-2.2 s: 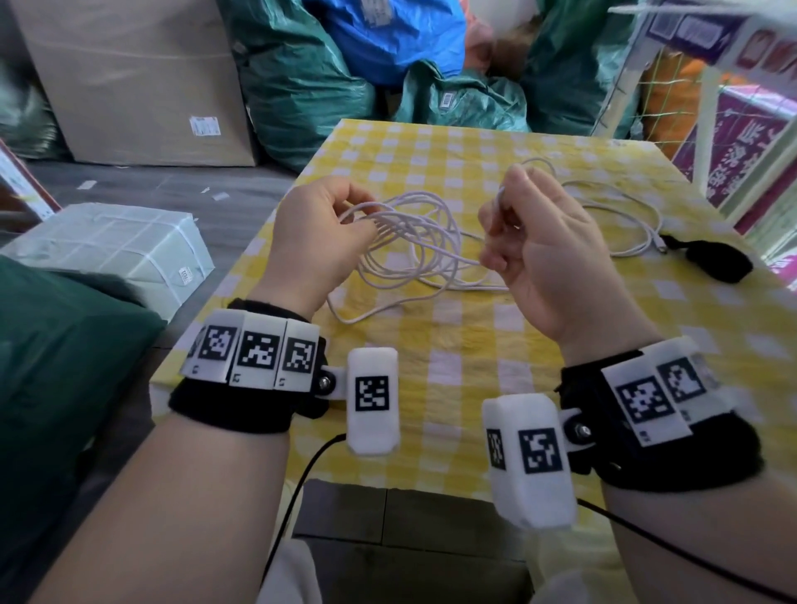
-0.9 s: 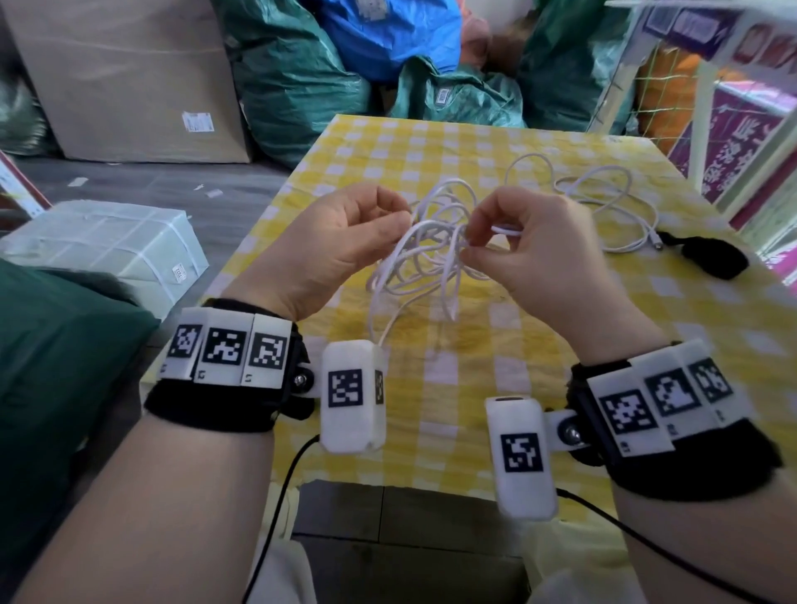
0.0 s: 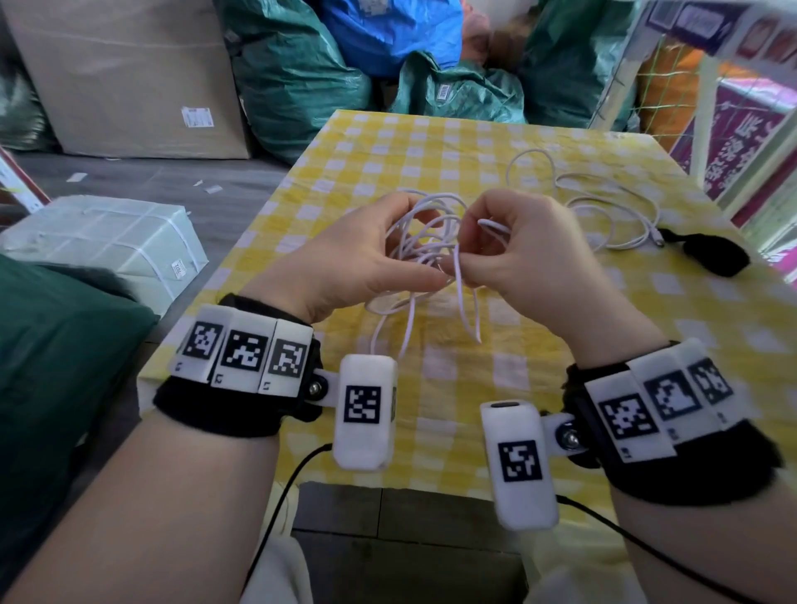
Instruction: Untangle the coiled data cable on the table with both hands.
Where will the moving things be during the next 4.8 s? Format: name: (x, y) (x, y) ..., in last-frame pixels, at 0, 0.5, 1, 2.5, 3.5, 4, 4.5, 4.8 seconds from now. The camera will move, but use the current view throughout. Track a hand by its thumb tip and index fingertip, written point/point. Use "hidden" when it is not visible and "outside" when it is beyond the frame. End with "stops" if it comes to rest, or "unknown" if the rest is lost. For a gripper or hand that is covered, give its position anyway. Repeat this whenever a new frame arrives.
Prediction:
tangled white data cable: (430, 247) (407, 224) (410, 239) (424, 284) (424, 282) (426, 281) (436, 304) (435, 311)
left hand: (453, 281)/(450, 222) (401, 211)/(395, 188) (391, 272)/(403, 246) (386, 265)/(398, 257) (393, 311)/(401, 270) (402, 294)/(407, 273) (406, 317)/(415, 310) (408, 325)/(427, 310)
right hand: (449, 260)/(465, 248) (459, 264)/(466, 239) (454, 275)/(481, 283) (495, 263)/(471, 241) (466, 285)/(459, 280) (469, 283)/(461, 271) (462, 277)/(452, 258) (457, 209)/(440, 239)

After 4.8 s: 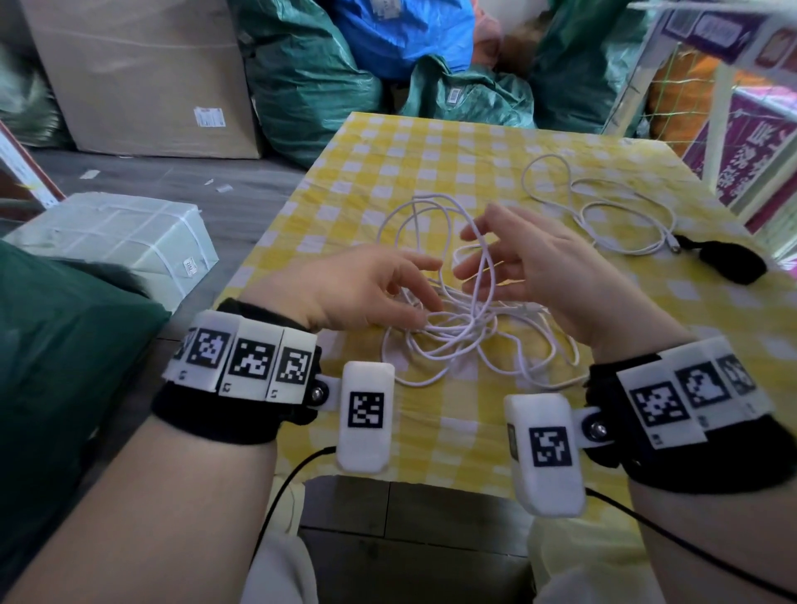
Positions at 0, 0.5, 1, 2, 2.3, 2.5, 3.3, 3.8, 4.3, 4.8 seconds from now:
tangled white data cable: (457, 311) (454, 309) (448, 306) (438, 296) (455, 293) (463, 293) (462, 292) (456, 256) (451, 257) (449, 260)
left hand: (430, 325)/(449, 310) (429, 323)/(452, 277) (435, 332)/(457, 292) (397, 241)/(401, 240) (399, 233)/(403, 236) (379, 214)/(384, 235) (419, 299)/(427, 291) (427, 258)/(428, 254) (434, 257)/(424, 252) (416, 253)/(422, 233)
right hand: (482, 212)/(464, 241) (506, 313)/(496, 293) (471, 299)/(477, 273) (462, 290)/(465, 286) (481, 264)/(475, 269) (497, 266)/(479, 269) (493, 333)/(462, 254) (484, 247)/(507, 229) (466, 244)/(483, 213) (470, 240)/(471, 205)

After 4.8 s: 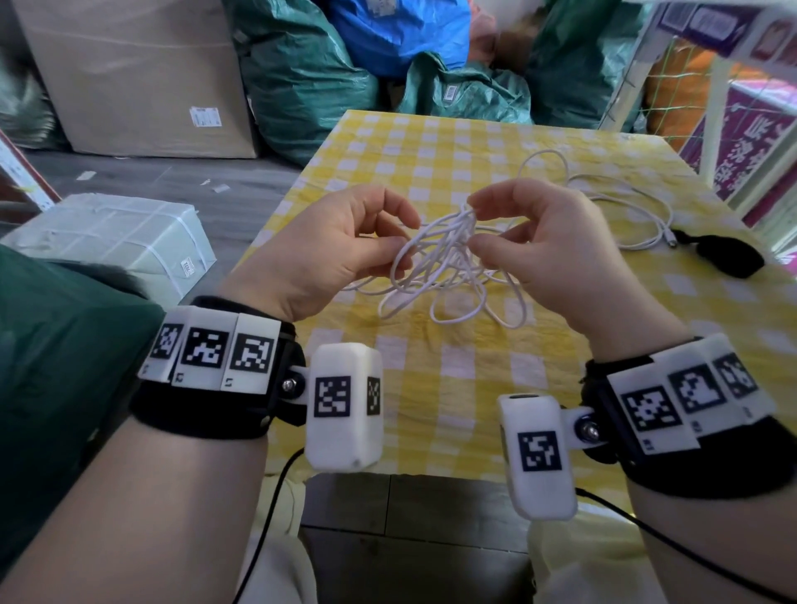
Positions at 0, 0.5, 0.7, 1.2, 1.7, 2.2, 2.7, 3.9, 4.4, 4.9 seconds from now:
tangled white data cable: (445, 257) (443, 264) (442, 263) (446, 261) (446, 264) (447, 267) (447, 269) (453, 278) (448, 280) (443, 279)
left hand: (411, 250)/(417, 230) (432, 257)/(428, 235) (433, 262)/(421, 242) (427, 264)/(418, 244) (458, 273)/(443, 232) (424, 268)/(435, 237) (422, 284)/(415, 265) (425, 302)/(433, 278) (432, 294)/(406, 288) (413, 301)/(414, 285)
right hand: (465, 236)/(466, 201) (456, 236)/(461, 218) (463, 233)/(472, 224) (476, 232)/(478, 212) (496, 224)/(466, 205) (490, 232)/(465, 213) (493, 245)/(470, 217) (477, 253)/(453, 227) (471, 278)/(447, 227) (469, 274)/(445, 224)

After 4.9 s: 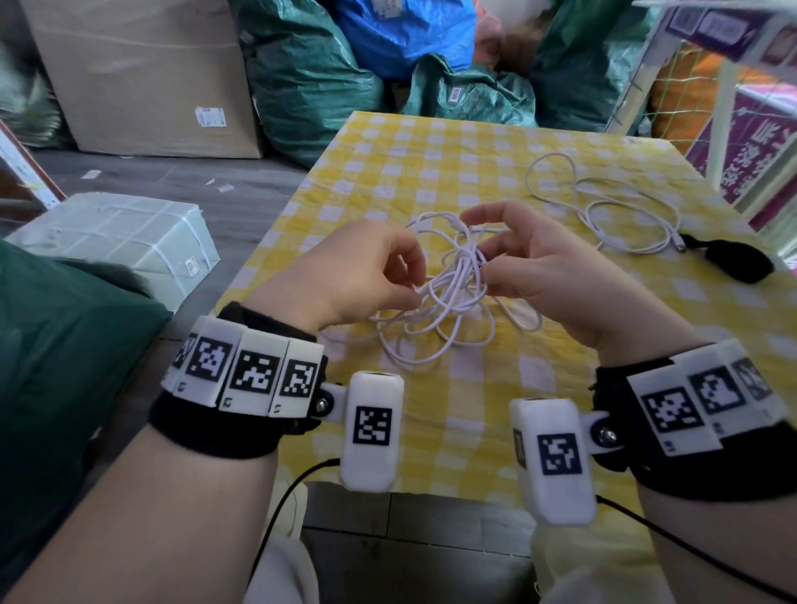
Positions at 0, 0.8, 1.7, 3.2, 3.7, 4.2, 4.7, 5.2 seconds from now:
tangled white data cable: (452, 281) (457, 258) (458, 251) (434, 242) (430, 281) (444, 252) (447, 251) (440, 258)
left hand: (421, 303)/(423, 288) (421, 257)/(427, 248) (415, 265)/(424, 238) (324, 198)/(333, 186) (405, 280)/(425, 262) (401, 233)/(393, 234) (406, 234)/(396, 239) (414, 237)/(420, 251)
right hand: (478, 276)/(454, 226) (496, 231)/(472, 222) (532, 201)/(515, 194) (572, 194)/(554, 199) (458, 288)/(432, 257) (471, 278)/(477, 280) (529, 242)/(538, 228) (466, 266)/(469, 260)

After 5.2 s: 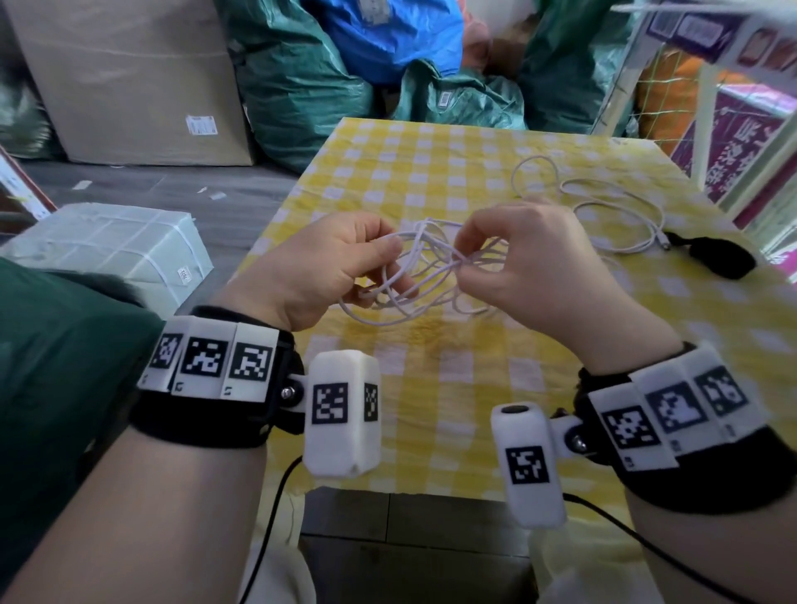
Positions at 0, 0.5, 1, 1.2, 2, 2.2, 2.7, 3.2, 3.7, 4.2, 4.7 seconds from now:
tangled white data cable: (427, 262) (425, 259) (481, 280) (481, 276) (485, 274) (478, 256) (433, 229) (423, 255) (387, 243) (355, 258) (382, 280)
left hand: (402, 241)/(407, 256) (365, 209)/(374, 190) (467, 272)/(482, 250) (495, 289)/(481, 280) (481, 294)/(476, 285) (447, 226)/(455, 249) (318, 184)/(331, 184) (376, 243)/(407, 156) (371, 234)/(379, 220) (302, 188)/(310, 191) (345, 214)/(355, 210)
right hand: (453, 269)/(456, 263) (508, 246)/(475, 242) (510, 250)/(474, 229) (532, 251)/(515, 250) (528, 263)/(478, 230) (564, 242)/(521, 207) (591, 244)/(574, 200) (501, 302)/(459, 268) (508, 282)/(480, 279) (489, 253)/(484, 233) (450, 313)/(448, 274)

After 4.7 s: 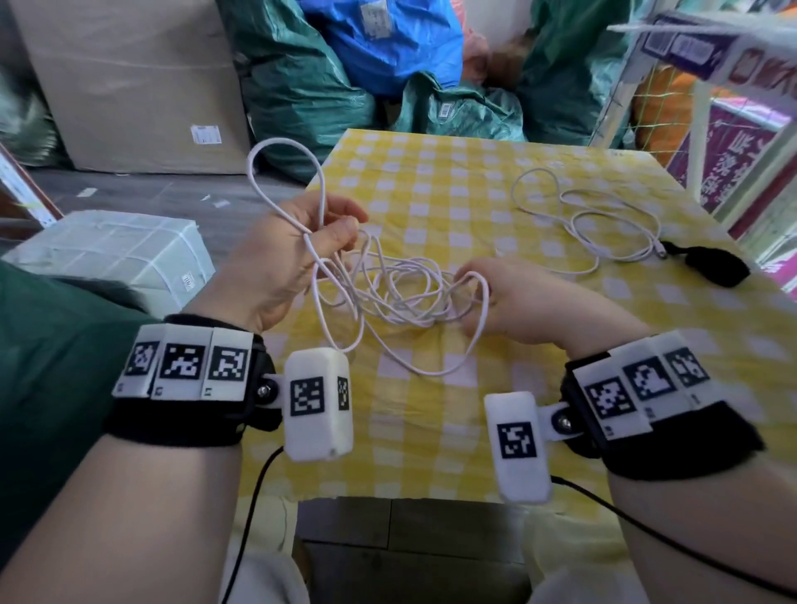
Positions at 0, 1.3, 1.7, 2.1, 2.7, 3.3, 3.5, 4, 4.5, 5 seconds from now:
tangled white data cable: (389, 286) (438, 254) (422, 268) (419, 273) (401, 263) (393, 268) (401, 269) (407, 270) (392, 263) (421, 291)
left hand: (354, 223)/(364, 219) (464, 264)/(498, 212) (450, 243)/(451, 247) (454, 242)/(452, 250) (422, 236)/(421, 238) (372, 211)/(372, 203) (378, 242)/(389, 231) (424, 279)/(429, 257) (384, 261)/(382, 201) (415, 254)/(454, 227)
right hand: (454, 319)/(452, 281) (480, 247)/(459, 259) (583, 195)/(564, 220) (558, 242)/(533, 231) (543, 195)/(531, 227) (501, 240)/(485, 259) (505, 242)/(486, 245) (496, 247)/(476, 249) (481, 250)/(456, 255) (471, 247)/(444, 252)

